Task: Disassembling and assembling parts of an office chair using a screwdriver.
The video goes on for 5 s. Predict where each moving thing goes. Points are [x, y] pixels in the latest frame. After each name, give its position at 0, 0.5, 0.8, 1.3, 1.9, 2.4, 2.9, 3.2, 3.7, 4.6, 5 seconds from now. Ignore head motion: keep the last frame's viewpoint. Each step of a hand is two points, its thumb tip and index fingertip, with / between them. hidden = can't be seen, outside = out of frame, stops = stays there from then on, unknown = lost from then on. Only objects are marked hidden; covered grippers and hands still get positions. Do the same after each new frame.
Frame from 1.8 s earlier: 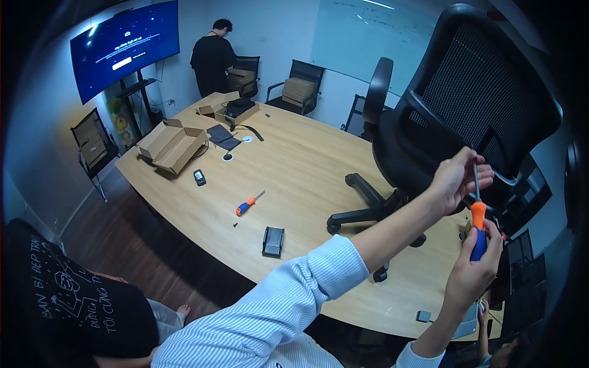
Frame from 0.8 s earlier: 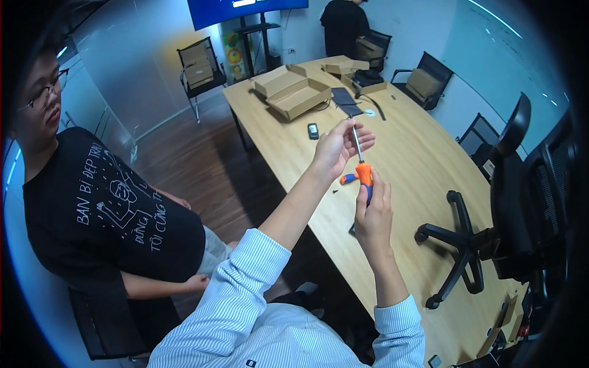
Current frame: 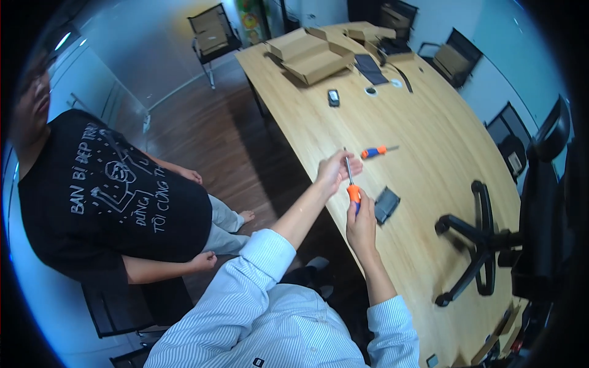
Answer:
orange and blue screwdriver: [353, 193] [344, 185] [344, 183] [354, 188] [365, 190] [380, 215] [359, 202] [359, 202] [397, 188] [506, 307] [521, 338]
small black screw: [345, 149] [330, 145] [328, 144] hidden hidden hidden [357, 171] [357, 172] [362, 174] stops
left hand: [346, 151]/[351, 156] [334, 145]/[336, 147] [332, 144]/[336, 148] [344, 148]/[344, 152] [356, 150]/[356, 154] [360, 173]/[358, 171] [357, 175]/[354, 171] [356, 177]/[355, 169] [364, 147]/[363, 139] [548, 257]/[555, 240] unknown
right hand: [353, 202]/[361, 188] [345, 193]/[350, 180] [346, 192]/[350, 179] [356, 195]/[359, 183] [366, 195]/[370, 186] [379, 220]/[383, 213] [360, 207]/[364, 202] [359, 208]/[362, 204] [395, 195]/[396, 190] [495, 315]/[505, 307] [515, 347]/[520, 337]

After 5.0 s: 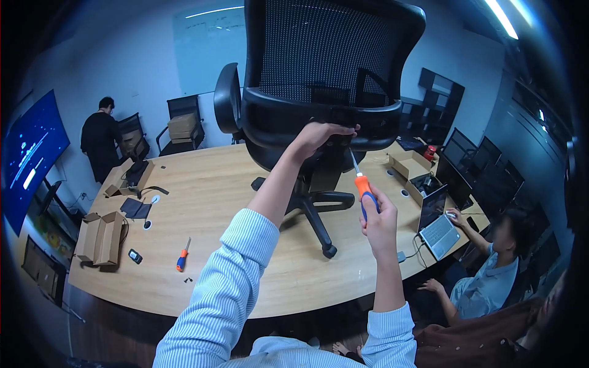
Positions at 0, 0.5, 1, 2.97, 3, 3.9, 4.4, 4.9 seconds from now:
orange and blue screwdriver: [363, 186] [360, 185] [357, 185] [361, 174] [361, 174] [360, 176] [369, 175] [361, 177]
left hand: [352, 129]/[356, 130] [349, 131]/[353, 126] [344, 130]/[349, 123] [353, 153]/[361, 162] [353, 154]/[361, 162] [329, 128]/[312, 125] [347, 131]/[341, 127] [346, 134]/[339, 125]

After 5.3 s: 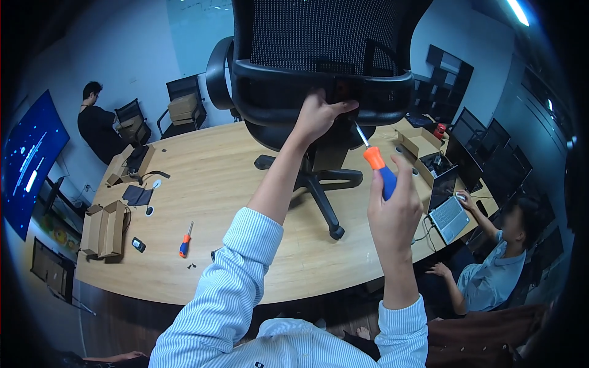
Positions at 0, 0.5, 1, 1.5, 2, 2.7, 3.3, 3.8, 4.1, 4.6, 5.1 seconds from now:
left hand: [356, 107]/[345, 100] [357, 107]/[348, 98] [355, 107]/[345, 98] [355, 107]/[346, 98] [355, 108]/[346, 101] [357, 107]/[350, 101] [355, 107]/[348, 102] [345, 117]/[334, 121] [370, 123]/[372, 139] [347, 113]/[359, 119] [351, 115]/[357, 119]
right hand: [377, 182]/[390, 162] [382, 172]/[394, 160] [382, 173]/[396, 160] [381, 177]/[389, 161] [380, 173]/[392, 162] [374, 165]/[382, 165] [367, 154]/[359, 162] [370, 138]/[363, 154] [374, 141]/[381, 146] [397, 185]/[392, 169] [399, 169]/[411, 165]

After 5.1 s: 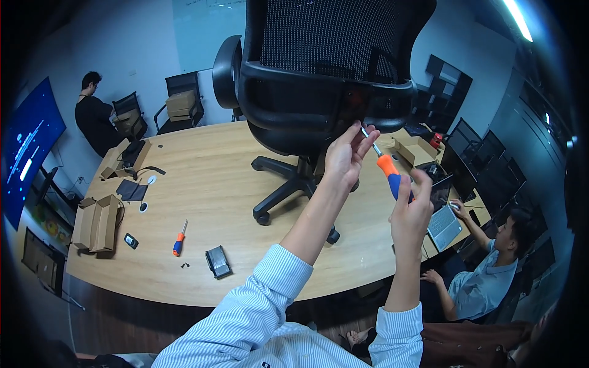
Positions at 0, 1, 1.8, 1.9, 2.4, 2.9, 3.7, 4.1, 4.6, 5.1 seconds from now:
orange and blue screwdriver: [387, 166] [390, 158] [386, 160] [385, 161] [387, 161] [382, 162] [386, 161] [385, 161] [389, 172] [283, 201]
small black screw: hidden hidden hidden hidden hidden hidden hidden hidden [361, 136] [245, 154]
left hand: [357, 123]/[363, 127] [354, 121]/[366, 122] [354, 122]/[366, 125] [352, 123]/[364, 125] [355, 120]/[362, 122] [354, 122]/[362, 127] [354, 122]/[366, 123] [360, 118]/[368, 124] [357, 124]/[371, 126] [251, 155]/[262, 149]
right hand: [402, 177]/[413, 174] [401, 182]/[407, 177] [395, 182]/[407, 169] [391, 183]/[402, 169] [393, 182]/[418, 169] [390, 182]/[403, 172] [391, 186]/[398, 174] [388, 182]/[402, 168] [400, 185]/[410, 181] [286, 214]/[292, 206]

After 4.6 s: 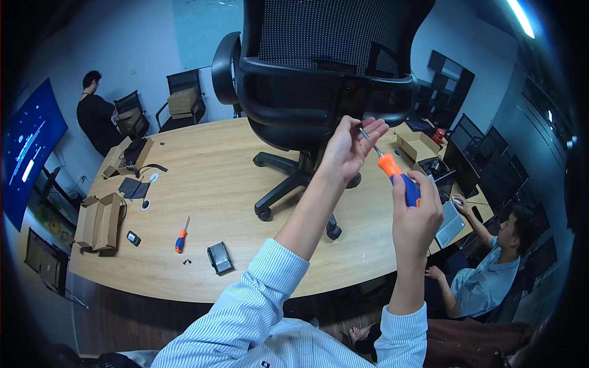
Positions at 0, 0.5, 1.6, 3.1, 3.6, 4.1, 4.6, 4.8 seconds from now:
orange and blue screwdriver: [389, 166] [283, 195] [220, 263] [364, 171] [363, 168] [360, 163] [351, 167] [361, 164]
small black screw: [360, 129] [233, 152] [183, 266] stops
left hand: [357, 118]/[371, 119] [251, 150]/[262, 144] [192, 269]/[189, 270] [370, 99]/[372, 101] stops
right hand: [401, 179]/[410, 175] [286, 208]/[292, 201] [222, 267]/[228, 264] [368, 183]/[363, 177] [363, 183]/[361, 177] [356, 184]/[371, 163] [365, 167]/[346, 175] [358, 167]/[351, 178]

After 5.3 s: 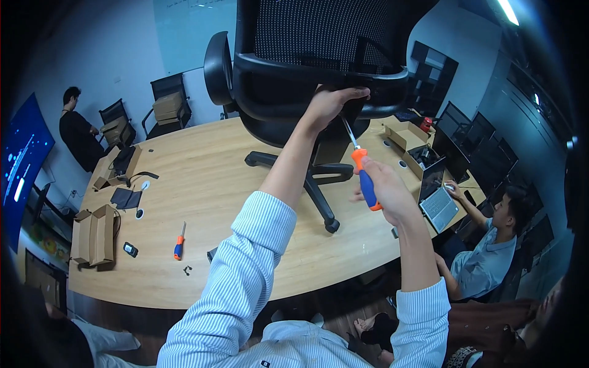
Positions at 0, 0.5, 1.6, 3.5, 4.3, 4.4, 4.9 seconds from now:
right hand: [364, 157]/[356, 171] [356, 157]/[356, 170] [359, 142]/[347, 165] [351, 138]/[338, 145] [363, 139]/[349, 156] [364, 135]/[347, 148] [355, 146]/[341, 154]

